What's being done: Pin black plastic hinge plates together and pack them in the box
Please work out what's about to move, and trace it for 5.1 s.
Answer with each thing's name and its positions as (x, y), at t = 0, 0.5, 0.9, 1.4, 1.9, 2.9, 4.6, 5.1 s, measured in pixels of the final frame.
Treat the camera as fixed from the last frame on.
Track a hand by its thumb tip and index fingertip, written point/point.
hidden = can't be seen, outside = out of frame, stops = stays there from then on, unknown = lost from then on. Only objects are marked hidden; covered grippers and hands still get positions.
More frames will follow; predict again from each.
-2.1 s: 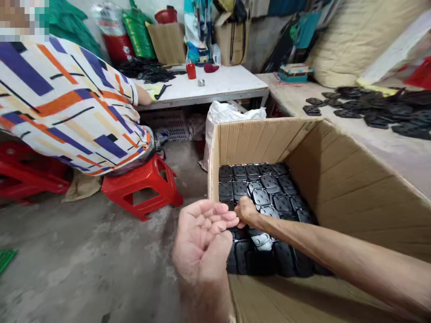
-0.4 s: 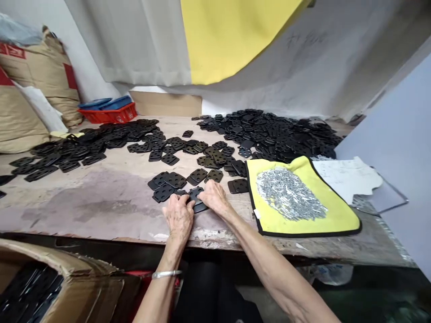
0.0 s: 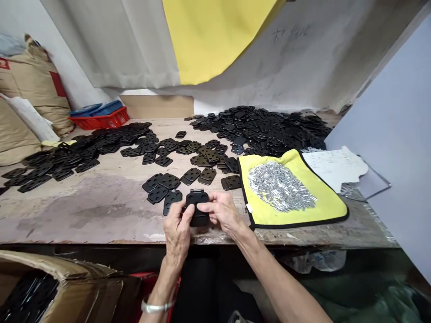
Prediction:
black plastic hinge plate pair: (197, 206) (220, 237) (214, 244) (218, 244) (217, 252) (208, 250) (210, 256) (181, 280)
small metal pin: hidden hidden hidden hidden (226, 240) (209, 240) hidden hidden
small metal pin: hidden hidden hidden hidden hidden hidden (274, 192) (191, 254)
left hand: (194, 204)/(192, 202) (220, 231)/(223, 229) (217, 234)/(220, 233) (222, 236)/(224, 235) (220, 262)/(222, 259) (201, 264)/(209, 251) (217, 261)/(200, 226) (184, 282)/(178, 250)
right hand: (196, 203)/(205, 206) (257, 187)/(254, 191) (262, 185)/(262, 190) (271, 184)/(271, 189) (224, 240)/(226, 232) (206, 237)/(207, 235) (272, 197)/(271, 195) (190, 252)/(198, 249)

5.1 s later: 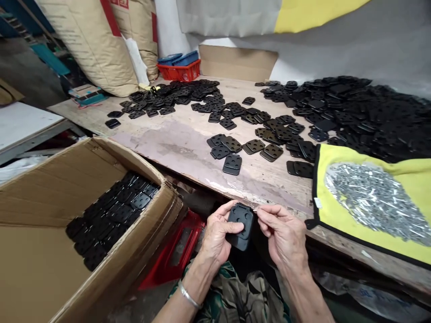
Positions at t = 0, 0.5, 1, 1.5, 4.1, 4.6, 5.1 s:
small metal pin: (255, 211) (246, 208) (246, 208) (244, 208) hidden hidden hidden
left hand: (247, 228)/(238, 202) (240, 227)/(232, 201) (240, 225)/(230, 197) (241, 227)/(229, 200) outside (153, 228)/(153, 218) (226, 165)/(224, 164)
right hand: (257, 209)/(261, 211) (248, 206)/(252, 208) (249, 210)/(250, 214) (243, 210)/(245, 207) unknown

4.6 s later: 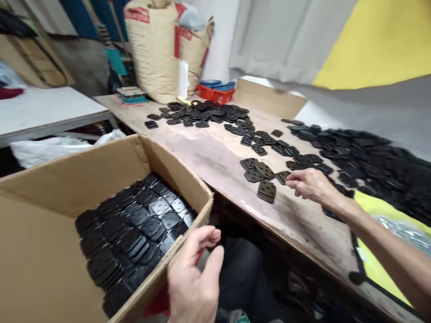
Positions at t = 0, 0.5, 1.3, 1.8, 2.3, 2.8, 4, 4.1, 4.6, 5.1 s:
black plastic hinge plate pair: (267, 191) (266, 190) (267, 192) (273, 204) (292, 222) (321, 245) (355, 258) (358, 260) (362, 264) (324, 262)
small metal pin: hidden hidden hidden hidden hidden hidden outside outside outside (355, 259)
left hand: (219, 248)/(217, 235) (265, 191)/(261, 188) (271, 194)/(261, 189) (276, 207)/(270, 202) (299, 225)/(291, 210) (339, 248)/(326, 236) (385, 271)/(371, 256) (387, 271)/(374, 258) (390, 276)/(379, 265) (333, 269)/(346, 262)
right hand: (287, 183)/(286, 187) (266, 192)/(273, 187) (269, 192)/(271, 190) (275, 203)/(277, 196) (310, 214)/(298, 207) (336, 240)/(332, 234) outside outside outside (364, 262)/(350, 254)

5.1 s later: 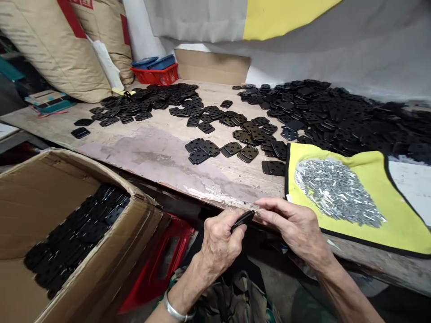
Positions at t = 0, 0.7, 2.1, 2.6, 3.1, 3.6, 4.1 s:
black plastic hinge plate pair: (242, 221) (235, 228) hidden (230, 223) (225, 250) (227, 289) (236, 313)
small metal pin: hidden hidden hidden hidden hidden (255, 269) (256, 285)
left hand: (242, 226)/(251, 216) (232, 237)/(244, 231) unknown
right hand: (261, 212)/(255, 208) (251, 223)/(247, 237) unknown

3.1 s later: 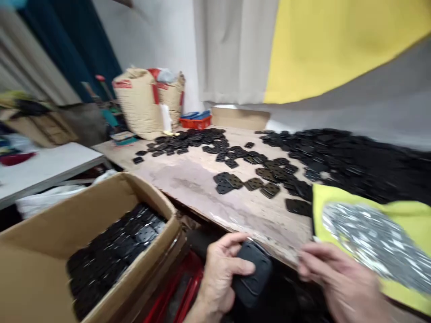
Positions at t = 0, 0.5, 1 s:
black plastic hinge plate pair: (252, 273) (255, 318) outside
small metal pin: hidden (282, 299) outside
left hand: (257, 272)/(247, 238) (261, 314)/(249, 271) outside/(256, 295)

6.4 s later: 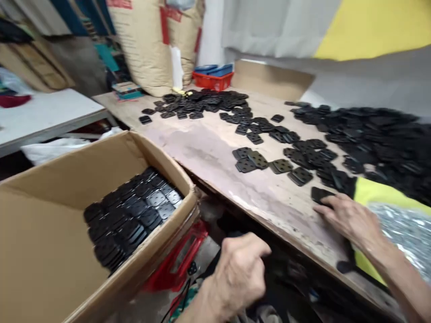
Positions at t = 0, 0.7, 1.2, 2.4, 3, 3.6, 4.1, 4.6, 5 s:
black plastic hinge plate pair: (300, 176) (303, 182) (310, 219) (305, 252) (308, 258) (302, 255) (297, 251) (298, 255) (304, 280)
small metal pin: hidden hidden hidden (326, 251) (324, 253) (322, 256) (313, 251) hidden hidden
left hand: (256, 255)/(275, 260) (258, 175)/(255, 161) (320, 214)/(309, 210) (296, 263)/(308, 265) (286, 258)/(293, 265) (289, 264)/(303, 264) (278, 258)/(290, 261) (277, 262)/(285, 269) (296, 297)/(302, 297)
right hand: (321, 202)/(323, 203) (296, 190)/(312, 176) (338, 224)/(337, 214) (336, 248)/(339, 245) (340, 263)/(321, 270) (324, 249)/(331, 250) (321, 250)/(323, 258) (324, 253)/(319, 268) (342, 278)/(334, 299)

